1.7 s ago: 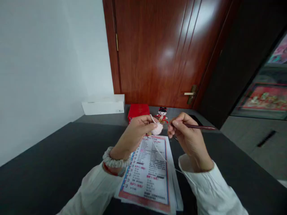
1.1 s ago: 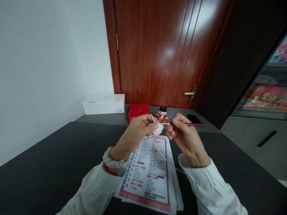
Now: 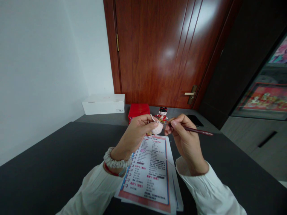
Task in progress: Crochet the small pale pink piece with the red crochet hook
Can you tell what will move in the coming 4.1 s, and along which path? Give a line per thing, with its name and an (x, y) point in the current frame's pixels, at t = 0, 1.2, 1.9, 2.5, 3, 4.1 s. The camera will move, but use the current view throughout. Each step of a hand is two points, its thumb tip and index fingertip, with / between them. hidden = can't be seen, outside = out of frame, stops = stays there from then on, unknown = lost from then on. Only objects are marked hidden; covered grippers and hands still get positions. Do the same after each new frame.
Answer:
red crochet hook: (186, 128) (187, 130) (184, 130) (183, 127) (177, 124) (176, 125)
left hand: (160, 125)/(158, 124) (160, 130)/(160, 130) (161, 128)/(161, 130) (163, 126)/(161, 124) (161, 124)/(162, 117) (161, 126)/(160, 111)

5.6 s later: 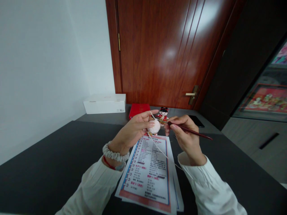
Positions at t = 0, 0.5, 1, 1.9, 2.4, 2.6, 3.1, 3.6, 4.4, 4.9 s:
small pale pink crochet piece: (154, 127) (153, 131) (151, 133) (158, 130) (158, 130) (156, 129) (154, 125) (155, 122) (153, 123) (156, 127)
red crochet hook: (183, 128) (185, 132) (186, 133) (180, 125) (181, 126) (185, 128) (185, 134) (172, 142) (180, 135) (177, 124)
left hand: (157, 124)/(160, 111) (155, 128)/(161, 116) (154, 131)/(160, 120) (163, 130)/(163, 111) (160, 129)/(162, 114) (159, 127)/(161, 115) (158, 123)/(158, 112) (159, 120)/(159, 109) (157, 120)/(156, 108) (160, 126)/(160, 111)
right hand: (171, 126)/(174, 126) (171, 130)/(174, 130) (172, 132)/(175, 132) (168, 121)/(172, 126) (171, 123)/(174, 127) (171, 125)/(174, 128) (168, 127)/(172, 131) (161, 130)/(157, 134) (165, 129)/(166, 132) (168, 123)/(171, 127)

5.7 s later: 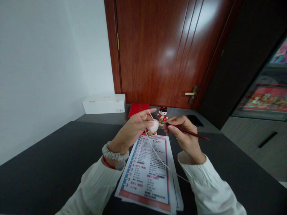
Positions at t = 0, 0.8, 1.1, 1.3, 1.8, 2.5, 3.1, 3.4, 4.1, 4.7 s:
small pale pink crochet piece: (153, 126) (152, 137) (152, 137) (151, 140) (158, 131) (155, 129) (156, 124) (157, 122) (155, 129) (158, 126)
red crochet hook: (181, 128) (185, 134) (186, 135) (185, 137) (180, 126) (186, 132) (173, 141) (167, 138) (183, 128) (179, 133)
left hand: (156, 123)/(157, 110) (154, 135)/(162, 125) (154, 135)/(161, 125) (153, 136)/(162, 127) (162, 131)/(164, 116) (160, 128)/(160, 114) (161, 122)/(161, 111) (161, 119)/(159, 108) (159, 128)/(161, 115) (161, 123)/(161, 111)
right hand: (168, 127)/(171, 128) (172, 136)/(175, 136) (172, 137)/(176, 136) (173, 139)/(177, 139) (170, 123)/(174, 126) (171, 129)/(174, 132) (161, 131)/(159, 134) (160, 128)/(156, 128) (170, 127)/(174, 130) (165, 129)/(165, 130)

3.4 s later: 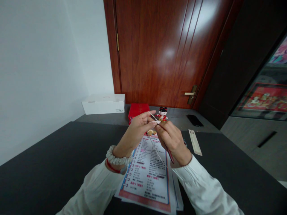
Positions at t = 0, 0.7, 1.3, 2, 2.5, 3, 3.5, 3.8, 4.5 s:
small pale pink crochet piece: (155, 125) (154, 132) (156, 129) (151, 140) (150, 139) (150, 139) (154, 133) (153, 132) (155, 126)
red crochet hook: (164, 141) (180, 131) (175, 136) (181, 137) (180, 138) (180, 136) (180, 130) (181, 133) (170, 144)
left hand: (159, 122)/(158, 111) (157, 131)/(159, 118) (159, 126)/(159, 114) (152, 138)/(160, 127) (153, 137)/(160, 127) (153, 139)/(159, 130) (158, 132)/(160, 121) (158, 131)/(158, 118) (158, 125)/(158, 113)
right hand: (158, 131)/(154, 132) (167, 130)/(171, 133) (162, 132)/(162, 133) (169, 139)/(172, 139) (168, 140)/(171, 139) (171, 137)/(174, 138) (168, 129)/(172, 132) (169, 130)/(172, 134) (159, 133)/(157, 137)

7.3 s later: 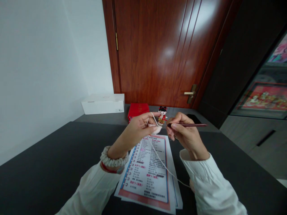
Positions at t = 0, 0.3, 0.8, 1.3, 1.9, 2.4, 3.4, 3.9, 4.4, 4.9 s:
small pale pink crochet piece: (156, 130) (155, 127) (154, 120) (156, 122) (152, 120) (156, 124) (151, 130) (155, 129) (153, 124) (154, 119)
red crochet hook: (182, 125) (187, 127) (181, 134) (172, 136) (183, 129) (179, 123) (183, 131) (179, 124) (185, 127) (174, 130)
left hand: (159, 128)/(162, 114) (158, 125)/(160, 113) (157, 118)/(157, 107) (161, 120)/(161, 109) (155, 119)/(155, 106) (162, 122)/(160, 107) (154, 127)/(159, 117) (158, 127)/(161, 115) (158, 122)/(158, 110) (159, 118)/(161, 107)
right hand: (171, 124)/(174, 127) (172, 125)/(176, 127) (165, 127)/(167, 131) (161, 127)/(156, 129) (167, 126)/(169, 129) (166, 120)/(169, 124) (170, 131)/(172, 131) (171, 124)/(174, 126) (170, 123)/(173, 127) (161, 124)/(160, 126)

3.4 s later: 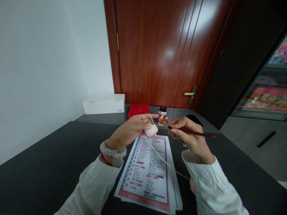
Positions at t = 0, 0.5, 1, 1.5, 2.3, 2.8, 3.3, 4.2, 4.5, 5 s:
small pale pink crochet piece: (152, 130) (155, 130) (154, 124) (155, 120) (152, 120) (156, 119) (152, 124) (153, 130) (154, 125) (155, 119)
red crochet hook: (185, 131) (180, 125) (186, 127) (175, 130) (180, 134) (176, 128) (182, 128) (184, 127) (187, 129) (178, 134)
left hand: (154, 127)/(160, 117) (159, 128)/(162, 115) (159, 123)/(158, 110) (160, 118)/(162, 107) (156, 118)/(155, 105) (163, 116)/(161, 105) (154, 121)/(157, 110) (157, 128)/(160, 116) (159, 124)/(161, 113) (159, 118)/(161, 108)
right hand: (171, 132)/(173, 131) (172, 124)/(175, 127) (171, 123)/(174, 127) (162, 125)/(161, 126) (166, 130)/(166, 134) (162, 122)/(162, 123) (169, 127)/(171, 128) (173, 127)/(177, 130) (172, 127)/(175, 129) (163, 125)/(163, 128)

